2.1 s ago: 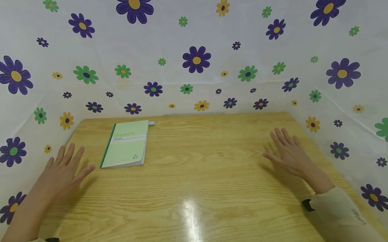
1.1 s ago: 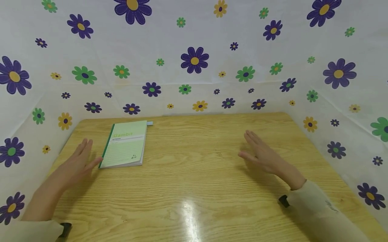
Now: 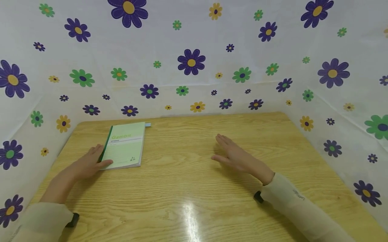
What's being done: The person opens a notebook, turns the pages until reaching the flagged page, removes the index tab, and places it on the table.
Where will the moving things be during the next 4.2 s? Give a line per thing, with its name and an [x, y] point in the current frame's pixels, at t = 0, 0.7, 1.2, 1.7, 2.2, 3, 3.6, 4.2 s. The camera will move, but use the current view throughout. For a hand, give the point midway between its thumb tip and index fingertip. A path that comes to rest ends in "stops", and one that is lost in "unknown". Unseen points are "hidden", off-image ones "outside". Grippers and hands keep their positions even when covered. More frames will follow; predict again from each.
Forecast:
light green notebook: [124, 145] [135, 145] [152, 146] [170, 146] [183, 147] [196, 148] stops
left hand: [112, 151] [125, 153] [143, 153] [159, 152] [172, 153] [185, 154] stops

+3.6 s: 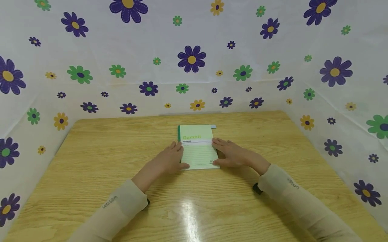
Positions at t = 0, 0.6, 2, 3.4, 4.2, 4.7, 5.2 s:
light green notebook: [198, 147] [197, 147] [198, 157] [201, 175] stops
left hand: [187, 155] [185, 156] [185, 168] [187, 188] stops

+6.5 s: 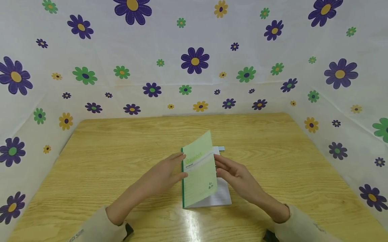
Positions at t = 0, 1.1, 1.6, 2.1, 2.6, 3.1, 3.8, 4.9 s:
light green notebook: [202, 175] [200, 176] [197, 175] [189, 175] [184, 175] [182, 177] stops
left hand: [188, 164] [188, 147] [179, 148] [167, 151] [156, 159] [150, 169] [156, 181] [156, 183]
right hand: [215, 160] [188, 162] [179, 168] [188, 174] [190, 177] [189, 183] [189, 184] [219, 173]

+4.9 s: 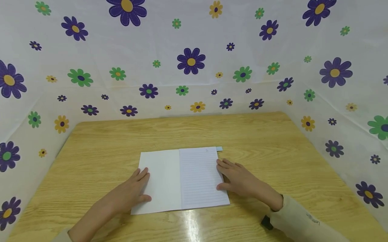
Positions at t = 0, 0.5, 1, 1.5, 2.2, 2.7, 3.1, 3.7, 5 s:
left hand: [153, 185] [153, 185] [153, 185] [153, 185] [153, 185] [153, 185] [156, 175] [168, 155] [164, 160]
right hand: [217, 174] [216, 175] [217, 175] [215, 171] [213, 160] [208, 157] [204, 156] [198, 155] [175, 174]

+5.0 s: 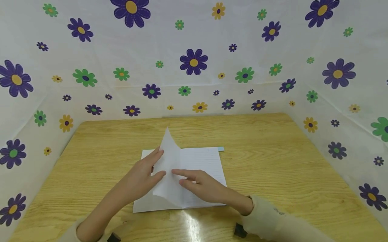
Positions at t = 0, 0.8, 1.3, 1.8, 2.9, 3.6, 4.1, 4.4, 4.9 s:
left hand: [166, 159] [153, 176] [151, 182] [155, 184] [156, 186] unknown
right hand: [177, 174] [179, 183] [181, 186] [189, 183] [218, 173] [217, 172] [215, 170] [215, 164] [214, 159]

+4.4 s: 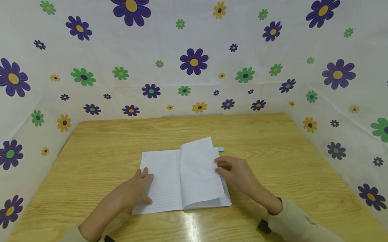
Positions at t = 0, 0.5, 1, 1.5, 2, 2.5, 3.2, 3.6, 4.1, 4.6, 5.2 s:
left hand: [155, 186] [155, 187] [155, 183] [163, 164] [166, 154] [176, 152] [177, 151] [168, 159] [158, 173] [170, 185] [161, 186]
right hand: [215, 165] [215, 159] [212, 158] [207, 156] [203, 155] [196, 157] [181, 166] [176, 178] [181, 181] [184, 185] [201, 179]

